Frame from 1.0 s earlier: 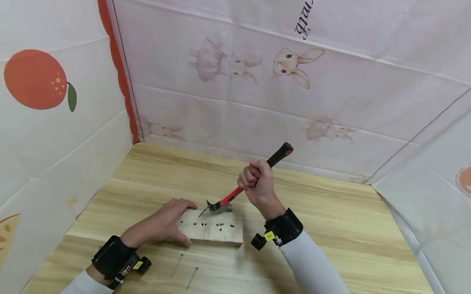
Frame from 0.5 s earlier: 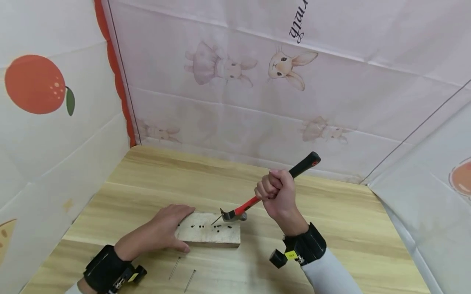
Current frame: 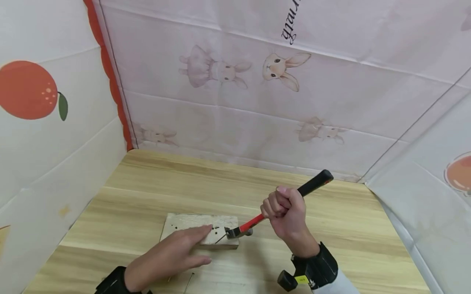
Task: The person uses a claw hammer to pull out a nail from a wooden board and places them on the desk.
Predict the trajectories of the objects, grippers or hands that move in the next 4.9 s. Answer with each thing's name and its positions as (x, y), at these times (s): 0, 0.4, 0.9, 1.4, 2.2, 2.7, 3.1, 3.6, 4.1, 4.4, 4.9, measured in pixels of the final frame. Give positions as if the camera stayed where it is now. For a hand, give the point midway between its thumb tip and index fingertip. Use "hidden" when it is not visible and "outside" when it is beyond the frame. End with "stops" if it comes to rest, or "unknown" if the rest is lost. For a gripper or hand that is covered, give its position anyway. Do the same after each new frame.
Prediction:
red and black claw hammer: (274, 210) (278, 218) (279, 223) (281, 225) (292, 234) (291, 237) (291, 240) (291, 240) (289, 244) (286, 243) hidden
thin metal nail: (221, 238) (223, 249) (223, 252) (218, 248) hidden hidden hidden hidden (182, 283) stops
left hand: (209, 242) (218, 254) (220, 255) (215, 252) (174, 279) (173, 283) (170, 286) (175, 276) (176, 268) (175, 266) unknown
right hand: (279, 199) (281, 208) (282, 213) (284, 216) (295, 223) (292, 225) (290, 228) (286, 226) (283, 222) (281, 218) unknown

